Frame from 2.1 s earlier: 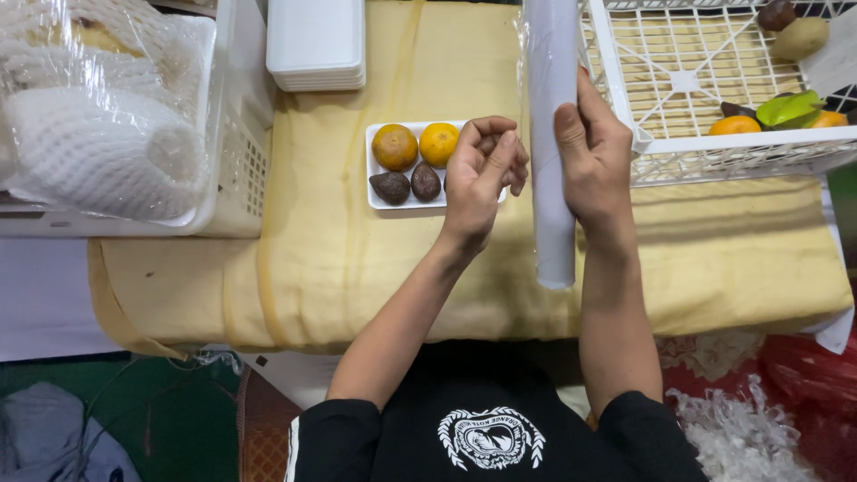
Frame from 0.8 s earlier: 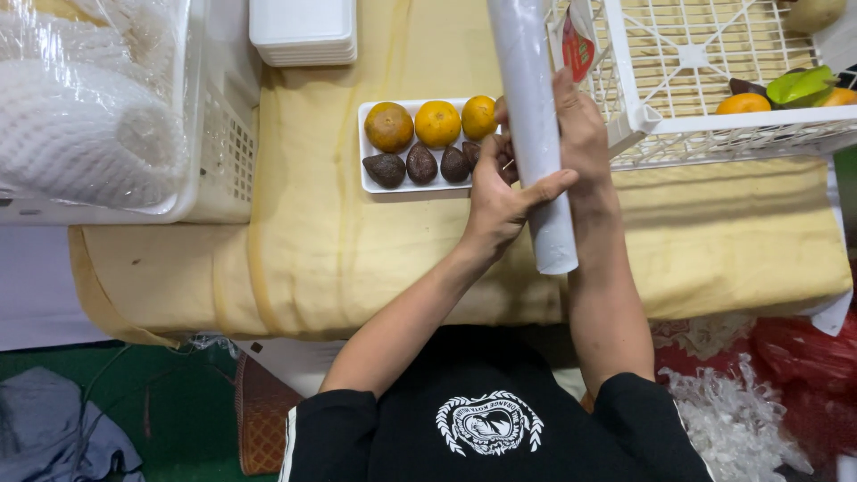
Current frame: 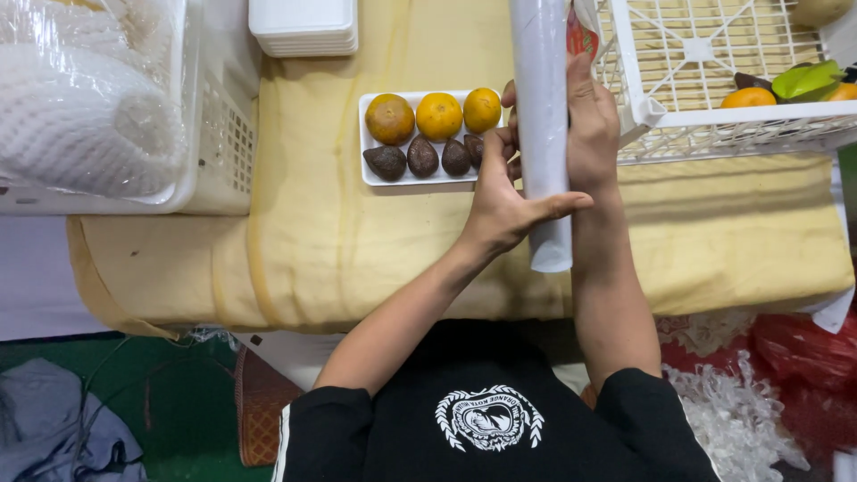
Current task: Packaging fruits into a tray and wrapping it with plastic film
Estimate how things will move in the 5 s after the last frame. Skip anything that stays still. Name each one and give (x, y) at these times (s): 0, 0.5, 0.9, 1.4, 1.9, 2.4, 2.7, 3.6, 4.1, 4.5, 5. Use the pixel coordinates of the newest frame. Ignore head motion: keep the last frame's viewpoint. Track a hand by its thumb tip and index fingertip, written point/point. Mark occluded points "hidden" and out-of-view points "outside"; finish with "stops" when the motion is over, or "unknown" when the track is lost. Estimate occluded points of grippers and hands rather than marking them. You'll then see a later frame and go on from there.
roll of clear plastic film: (542, 91) (553, 99) (546, 75) (590, 65) (602, 54) (607, 53) (607, 56) (599, 59) (572, 69) (558, 72) (553, 92)
left hand: (579, 196)/(527, 130) (563, 225)/(534, 146) (523, 175)/(515, 126) (533, 192)/(525, 163) (531, 187)/(514, 170) (524, 179)/(518, 174) (524, 179)/(519, 164) (522, 192)/(520, 195) (534, 116)/(536, 106) (530, 78)/(527, 86) (494, 87)/(496, 95)
right hand: (582, 52)/(513, 99) (599, 45)/(521, 83) (593, 40)/(545, 39) (647, 15)/outside (661, 27)/outside (670, 27)/outside (675, 26)/outside (647, 6)/outside (601, 28)/outside (575, 46)/outside (543, 71)/(543, 42)

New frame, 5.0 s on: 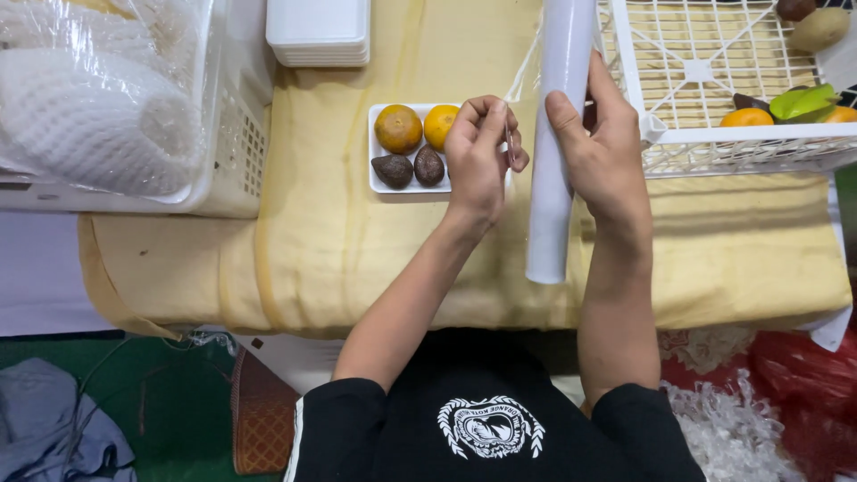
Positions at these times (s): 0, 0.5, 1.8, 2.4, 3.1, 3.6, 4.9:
roll of clear plastic film: (560, 110) (537, 119) (555, 111) (575, 107) (580, 116) (574, 110) (556, 135)
left hand: (502, 103)/(504, 110) (481, 18)/(493, 38) (480, 63)/(478, 92) (531, 174)/(548, 178) (569, 214)/(563, 181) (536, 174)/(536, 165) (501, 17)/(508, 34)
right hand: (550, 90)/(550, 63) (535, 116)/(535, 61) (534, 107)/(546, 83) (610, 65)/(554, 55) (607, 68)/(567, 83) (605, 67)/(578, 51) (568, 103)/(568, 41)

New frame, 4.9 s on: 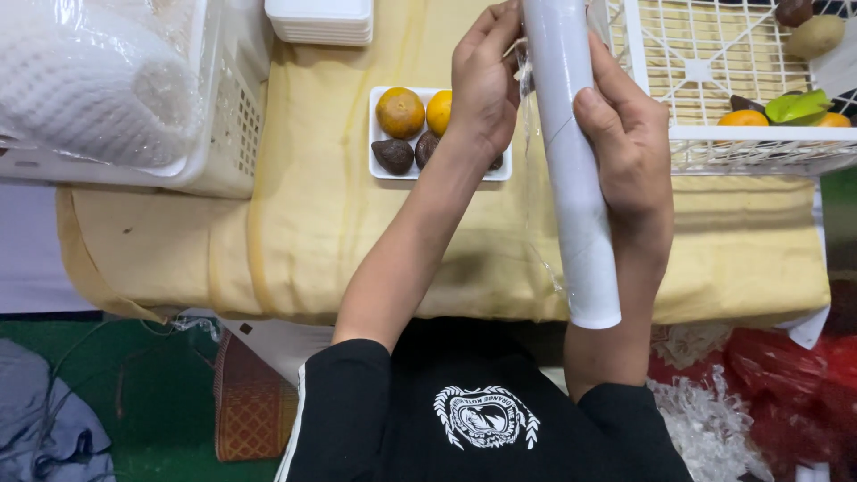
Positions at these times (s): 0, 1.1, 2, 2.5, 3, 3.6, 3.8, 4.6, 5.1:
roll of clear plastic film: (568, 123) (596, 92) (570, 99) (566, 103) (556, 113) (570, 124) (578, 135) (555, 150) (551, 155)
left hand: outside/(520, 18) (511, 146)/(508, 173) (482, 14)/(492, 36) outside/(433, 8) (333, 17)/(326, 46) (293, 57)/(285, 70) (299, 67)/(289, 73) (291, 100)/(298, 92) (313, 94)/(321, 94)
right hand: (583, 90)/(585, 27) (582, 40)/(609, 54) (547, 76)/(569, 18) (541, 111)/(545, 93) (542, 140)/(528, 132) (564, 159)/(597, 97) (578, 161)/(590, 119) (537, 180)/(539, 138) (534, 193)/(529, 144)

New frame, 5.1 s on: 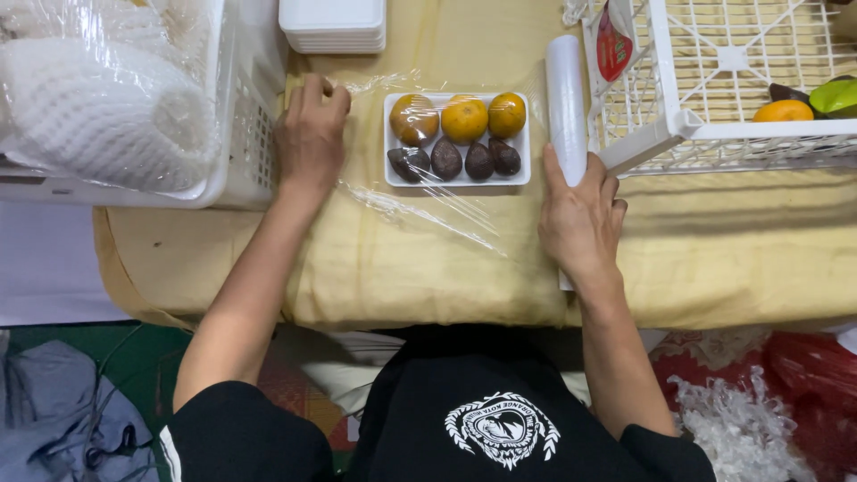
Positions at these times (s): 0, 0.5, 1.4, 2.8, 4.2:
white foam tray of oranges and snake fruit: (457, 139) (457, 139) (457, 139) (479, 127) (471, 131)
left hand: (327, 105)/(334, 106) (331, 108)/(336, 105) (451, 133)/(401, 83) (458, 117)/(448, 91) (442, 136)/(447, 112)
right hand: (553, 199)/(546, 148) (554, 191)/(548, 146) (501, 141)/(534, 105) (553, 132)/(557, 106) (574, 126)/(579, 89)

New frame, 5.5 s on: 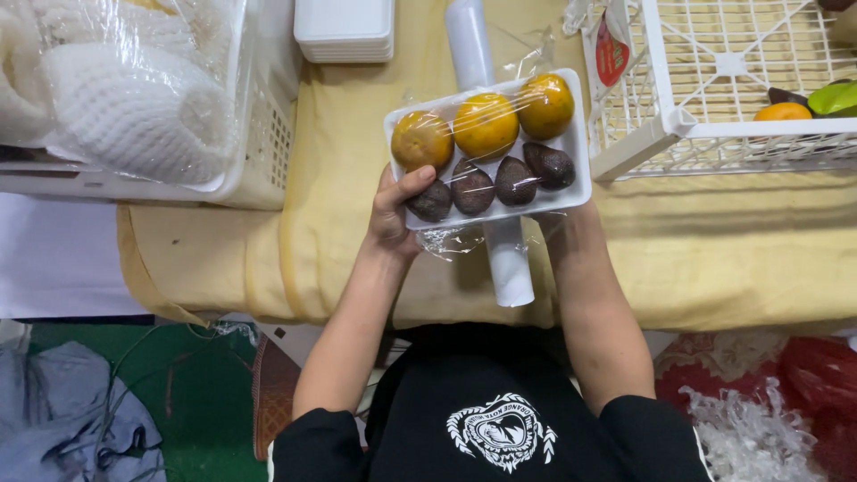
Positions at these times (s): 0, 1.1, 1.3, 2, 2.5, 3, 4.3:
roll of clear plastic film: (490, 150) (468, 127) (476, 122) (450, 131) (474, 141) (479, 138) (490, 140)
white foam tray of oranges and snake fruit: (487, 149) (466, 134) (471, 122) (493, 105) (486, 92) (494, 79) (523, 79)
left hand: (439, 170)/(445, 128) (388, 117)/(478, 90) (411, 118)/(490, 94) (411, 111)/(447, 93) (435, 114)/(446, 102) (488, 194)/(467, 166) (467, 136)/(477, 142)
right hand: (557, 91)/(508, 82) (537, 98)/(515, 96) (543, 94)/(523, 89) (559, 96)/(518, 100) (562, 79)/(523, 83) (566, 79)/(537, 74) (592, 85)/(556, 70)

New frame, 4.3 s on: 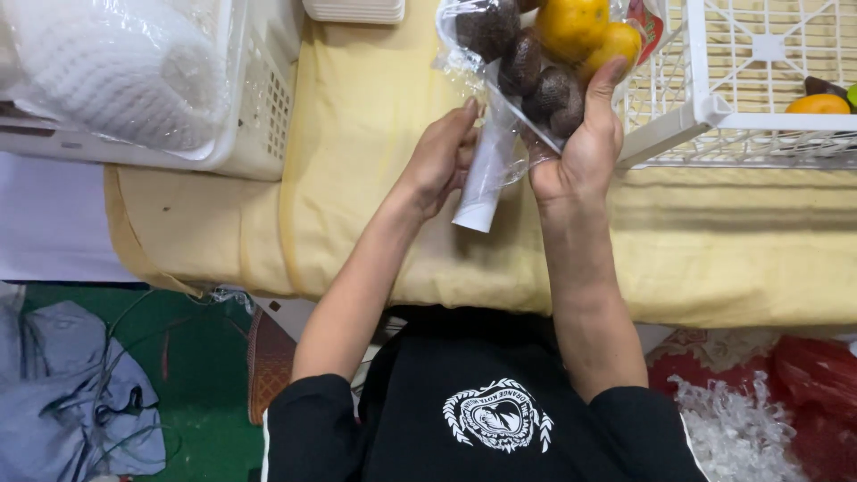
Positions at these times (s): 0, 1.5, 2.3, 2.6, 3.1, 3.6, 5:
roll of clear plastic film: (501, 118) (497, 122) (466, 128) (470, 129) (472, 103) (465, 117) (459, 125)
white foam tray of oranges and snake fruit: (542, 51) (526, 56) (494, 76) (502, 68) (561, 57) (526, 89) (507, 96)
left hand: (477, 112)/(486, 118) (481, 169)/(474, 162) (461, 153)/(456, 159) (435, 133)/(440, 123) (468, 136)/(471, 149) (461, 131)/(445, 143) (471, 136)/(445, 137)
right hand: (620, 62)/(580, 43) (590, 61)/(561, 61) (562, 89)/(537, 83) (568, 78)/(542, 70) (617, 52)/(567, 44) (586, 92)/(569, 88) (458, 188)/(442, 184)

